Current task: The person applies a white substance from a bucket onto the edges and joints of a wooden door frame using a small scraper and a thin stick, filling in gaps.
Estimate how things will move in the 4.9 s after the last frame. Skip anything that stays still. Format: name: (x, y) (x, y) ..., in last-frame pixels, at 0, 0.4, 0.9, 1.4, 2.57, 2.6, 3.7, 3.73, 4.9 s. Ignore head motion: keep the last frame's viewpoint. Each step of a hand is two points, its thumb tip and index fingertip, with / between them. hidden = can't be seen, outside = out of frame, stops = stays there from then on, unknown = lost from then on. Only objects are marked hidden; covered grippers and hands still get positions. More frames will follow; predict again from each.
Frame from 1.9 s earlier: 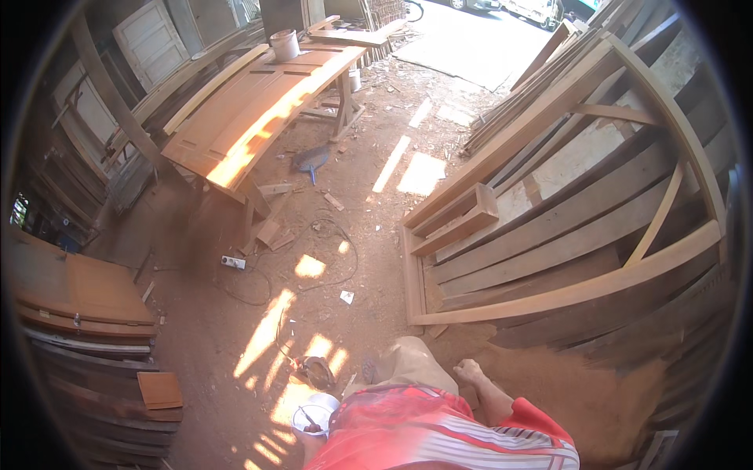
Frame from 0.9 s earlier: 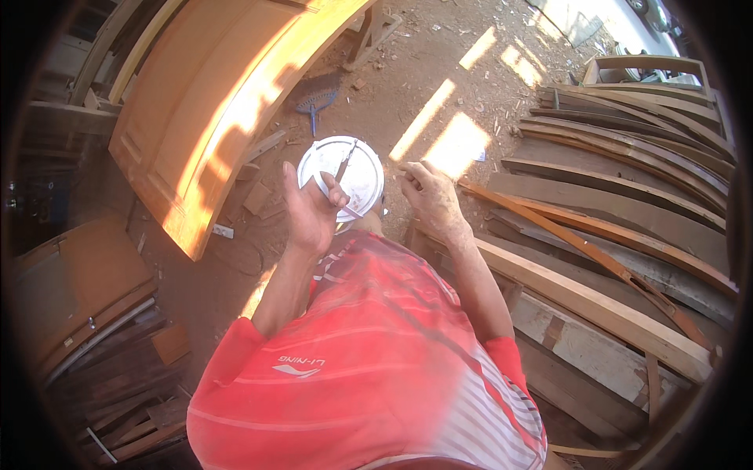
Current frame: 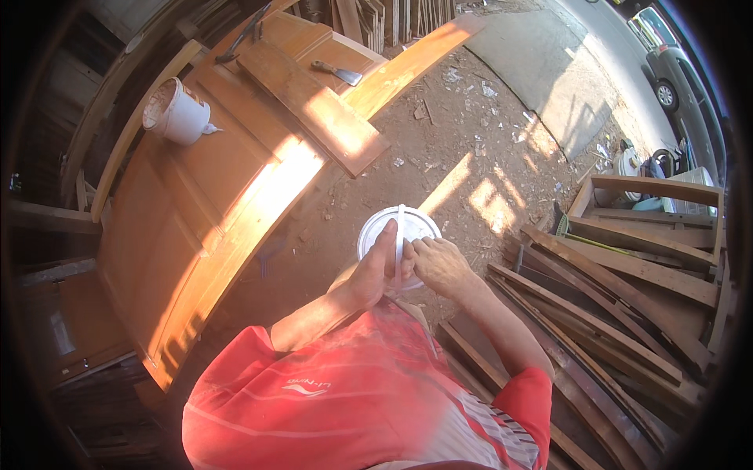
plain white plastic bucket: (399, 246) (459, 136) (415, 9) (254, 99) (236, 150) stops
round white bucket lid: (399, 246) (459, 117) outside (240, 92) (211, 144) (211, 144) (185, 135) stops
thin wooden glue stick: (455, 256) (550, 151) (520, 66) (480, 35) (381, 24) (377, 29) hidden hidden (233, 115)
left hand: (384, 218)/(410, 258) (457, 92)/(487, 131) outside (147, 89)/(195, 80) (241, 151)/(198, 171) (242, 151)/(198, 171) (196, 125)/(174, 163) (196, 126)/(174, 163) (192, 132)/(174, 163)
right hand: (417, 265)/(413, 255) (557, 157)/(555, 145) (528, 74)/(520, 73) (488, 39)/(484, 35) (392, 32)/(385, 35) (387, 36)/(381, 41) (228, 122)/(226, 123) (226, 126)/(224, 129) (240, 100)/(240, 103)

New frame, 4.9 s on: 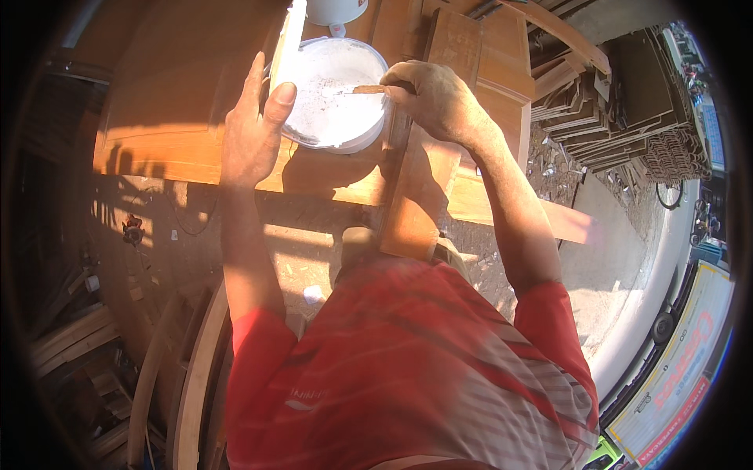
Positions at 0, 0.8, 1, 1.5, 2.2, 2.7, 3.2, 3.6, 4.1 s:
round white bucket lid: (288, 49) (299, 57) (302, 60) (315, 83) (338, 83) stops
thin wooden glue stick: (367, 89) (372, 103) (370, 111) (468, 126) (543, 126) (509, 98) (518, 107) (519, 111) (515, 102)
left hand: (296, 88)/(259, 60) (304, 84)/(265, 61) (314, 89)/(262, 61) (318, 116)/(265, 80) (375, 174)/(328, 160) (381, 223)/(347, 225) (390, 231)/(352, 236) (388, 231)/(355, 234) (387, 240)/(350, 244)
right hand: (391, 89)/(389, 83) (397, 122)/(388, 116) (395, 131)/(388, 122) (481, 153)/(462, 149) (543, 142)/(538, 130) (513, 116)/(506, 105) (522, 123)/(511, 115) (521, 123)/(513, 124) (517, 119)/(510, 120)

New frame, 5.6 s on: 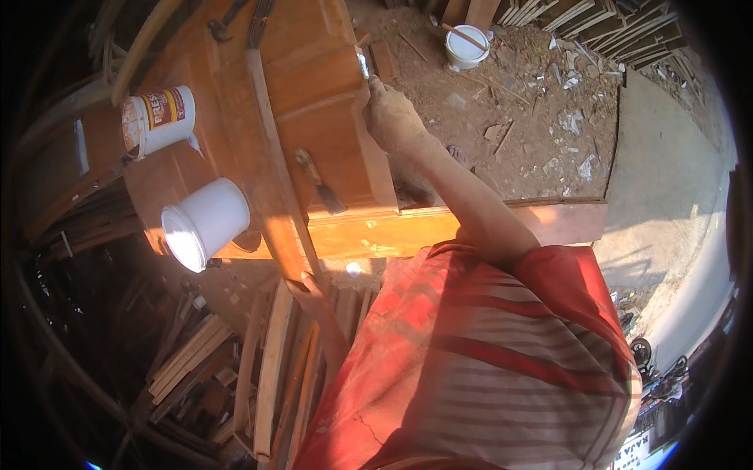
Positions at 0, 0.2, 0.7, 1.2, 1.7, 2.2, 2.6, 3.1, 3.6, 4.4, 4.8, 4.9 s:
thin wooden glue stick: (367, 74) (371, 71) (372, 72) (368, 71) (369, 71) (371, 72) (372, 69) (364, 72) (386, 72) (378, 88) stops
right hand: (373, 100)/(374, 90) (373, 92)/(375, 82) (376, 99)/(375, 81) (373, 90)/(374, 81) (373, 76)/(373, 81) (373, 78)/(374, 92) (374, 77)/(375, 88) (368, 82)/(375, 88) (396, 86)/(396, 85) (382, 95)/(379, 86) stops

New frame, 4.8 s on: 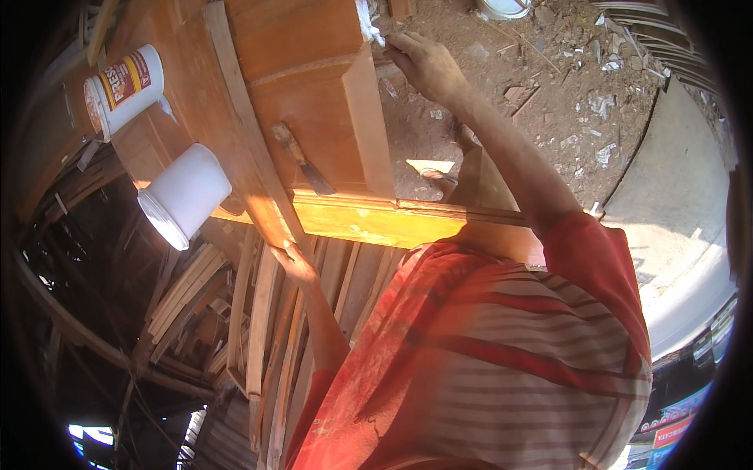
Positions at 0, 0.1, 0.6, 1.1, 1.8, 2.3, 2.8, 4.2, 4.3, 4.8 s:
thin wooden glue stick: (387, 46) (390, 46) (387, 31) (396, 38) (393, 40) (389, 39) (387, 43) (386, 12) (385, 7) (384, 22)
right hand: (390, 55)/(388, 42) (392, 55)/(389, 43) (397, 43)/(389, 28) (405, 49)/(394, 33) (398, 53)/(392, 39) (391, 51)/(390, 41) (395, 54)/(382, 27) (399, 29)/(391, 13) (395, 22)/(386, 4) (396, 30)/(384, 14)

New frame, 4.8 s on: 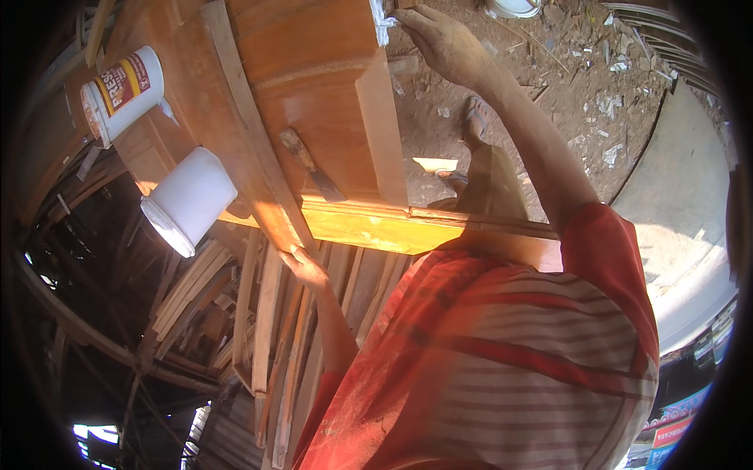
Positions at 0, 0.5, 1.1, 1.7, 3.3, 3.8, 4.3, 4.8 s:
thin wooden glue stick: (395, 22) (399, 7) (393, 9) (391, 8) (391, 2) (398, 1) (404, 32) (393, 9)
right hand: (408, 30)/(395, 13) (408, 21)/(400, 6) (404, 22)/(393, 3) (399, 14)/(392, 1) (403, 14)/(393, 3) (400, 15)/(397, 4) (409, 41)/(398, 27) (394, 18)/(389, 5)

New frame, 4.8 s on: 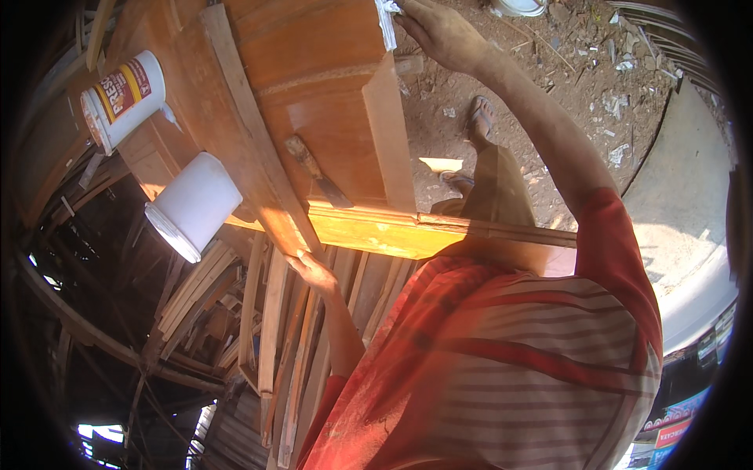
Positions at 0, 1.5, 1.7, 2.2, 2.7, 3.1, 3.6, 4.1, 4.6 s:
thin wooden glue stick: (399, 11) (511, 41) (488, 111) (302, 238) (277, 202) (281, 193) (283, 198) (275, 189) (287, 187)
grooved wooden plank: (245, 139) (272, 161) (268, 167) (282, 185) (285, 171) (285, 170) (289, 168) (279, 170) (284, 172)
left hand: (298, 252)/(284, 254) (297, 247)/(300, 241) (300, 250)/(307, 230) (329, 270)/(313, 264) (328, 271)/(309, 253) stops
right hand: (400, 21)/(394, 7) (500, 63)/(490, 50) (474, 136)/(468, 104) (315, 264)/(308, 225) (304, 221)/(284, 197) (317, 211)/(288, 196) (316, 216)/(292, 199) (315, 212)/(287, 191) (328, 208)/(300, 188)

